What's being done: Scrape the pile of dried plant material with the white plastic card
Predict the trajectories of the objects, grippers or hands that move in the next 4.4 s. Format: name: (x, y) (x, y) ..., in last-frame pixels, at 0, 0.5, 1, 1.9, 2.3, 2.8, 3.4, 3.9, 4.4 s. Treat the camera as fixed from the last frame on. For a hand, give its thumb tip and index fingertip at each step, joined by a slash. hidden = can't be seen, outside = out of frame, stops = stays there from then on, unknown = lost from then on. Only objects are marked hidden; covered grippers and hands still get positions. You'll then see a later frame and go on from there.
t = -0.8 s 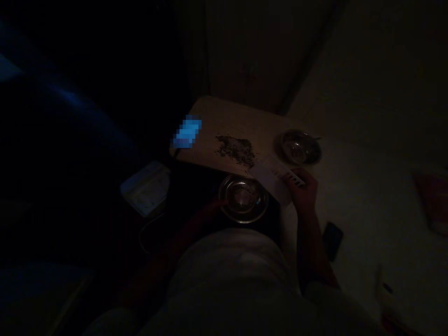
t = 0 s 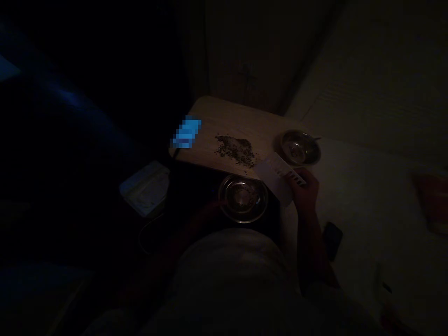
white slotted plastic card: (280, 177) (285, 174) (281, 163) (274, 159) (273, 159) (283, 165) (272, 160) (272, 165) (276, 172)
right hand: (287, 175)/(290, 176) (295, 173)/(297, 175) (289, 164)/(292, 163) (281, 158)/(284, 157) (280, 157)/(283, 157) (290, 164)/(294, 163) (279, 161)/(280, 161) (279, 166)/(281, 166) (282, 171)/(284, 171)

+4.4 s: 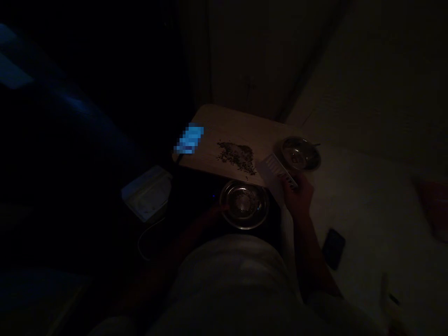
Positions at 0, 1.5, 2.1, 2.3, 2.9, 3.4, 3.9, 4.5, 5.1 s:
white slotted plastic card: (277, 178) (277, 182) (269, 186) (278, 182) stops
right hand: (282, 177)/(284, 178) (284, 183)/(286, 183) (278, 186)/(278, 186) (284, 183)/(287, 183) stops

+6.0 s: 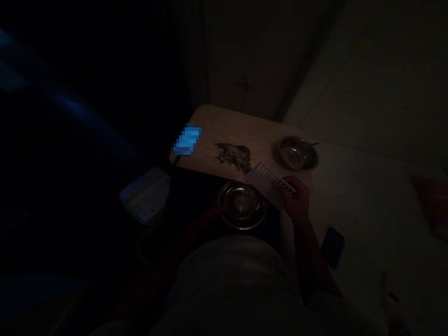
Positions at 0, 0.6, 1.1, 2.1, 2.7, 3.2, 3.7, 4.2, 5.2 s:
white slotted plastic card: (270, 185) (270, 185) (282, 179) (280, 180) (283, 187) (282, 187) (280, 187) (285, 183) (287, 180)
right hand: (277, 184)/(280, 185) (277, 184)/(279, 185) (290, 180)/(292, 181) (287, 180)/(289, 182) (290, 185)/(292, 186) (289, 185)/(292, 187) (287, 184)/(290, 186) (293, 182)/(295, 184) (295, 180)/(296, 182)

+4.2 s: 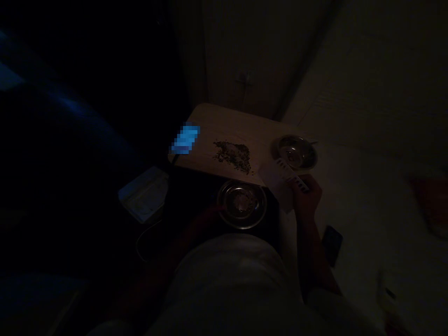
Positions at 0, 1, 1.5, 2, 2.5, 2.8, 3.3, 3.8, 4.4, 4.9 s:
white slotted plastic card: (283, 182) (285, 179) (275, 179) (276, 184) (276, 185) (276, 186) (271, 187) (274, 184) stops
right hand: (292, 181)/(294, 183) (294, 179)/(295, 181) (282, 180)/(284, 181) (282, 183)/(284, 184) (283, 184)/(285, 185) (283, 184)/(285, 185) (278, 185)/(280, 186) (281, 184)/(283, 185) stops

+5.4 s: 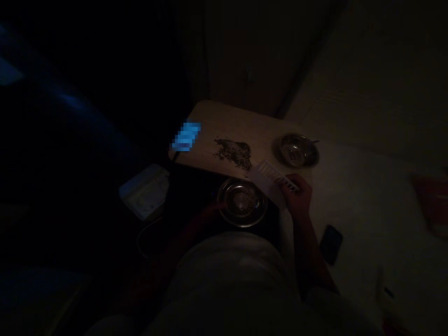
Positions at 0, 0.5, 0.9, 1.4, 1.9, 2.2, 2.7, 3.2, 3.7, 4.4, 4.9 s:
white slotted plastic card: (273, 183) (275, 184) (276, 186) (274, 186) (274, 184) (271, 182) (269, 182) (272, 183) (284, 177) (282, 175) (280, 171)
right hand: (281, 182)/(283, 183) (282, 183)/(285, 184) (283, 183)/(285, 185) (282, 183)/(284, 185) (281, 182)/(284, 184) (279, 181)/(280, 182) (277, 183)/(279, 183) (281, 180)/(282, 181) (293, 176)/(296, 177) (290, 174)/(293, 176) (288, 170)/(290, 172)

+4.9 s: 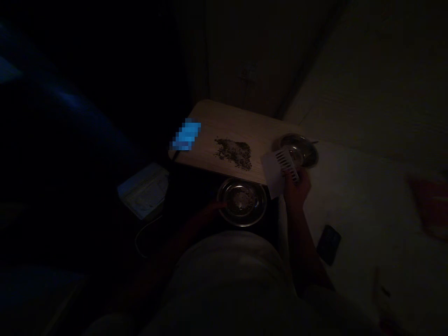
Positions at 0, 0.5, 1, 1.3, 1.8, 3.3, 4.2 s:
white slotted plastic card: (279, 171) (295, 173) (281, 163) (272, 160) (280, 158) (272, 158) (273, 158)
wide-rimmed steel bowl: (242, 202) (242, 201) (241, 201) (242, 202) (241, 202) (237, 204) (232, 198)
left hand: (228, 204)/(231, 191) (228, 204)/(232, 193) (228, 204)/(232, 193) (228, 204)/(232, 192) (227, 204)/(231, 194) (222, 209)/(224, 209) (219, 214)/(219, 206)
right hand: (287, 170)/(290, 172) (305, 173)/(307, 173) (284, 167)/(285, 162) (278, 161)/(279, 156) (290, 159)/(292, 158) (288, 155)/(286, 153) (289, 157)/(286, 156)

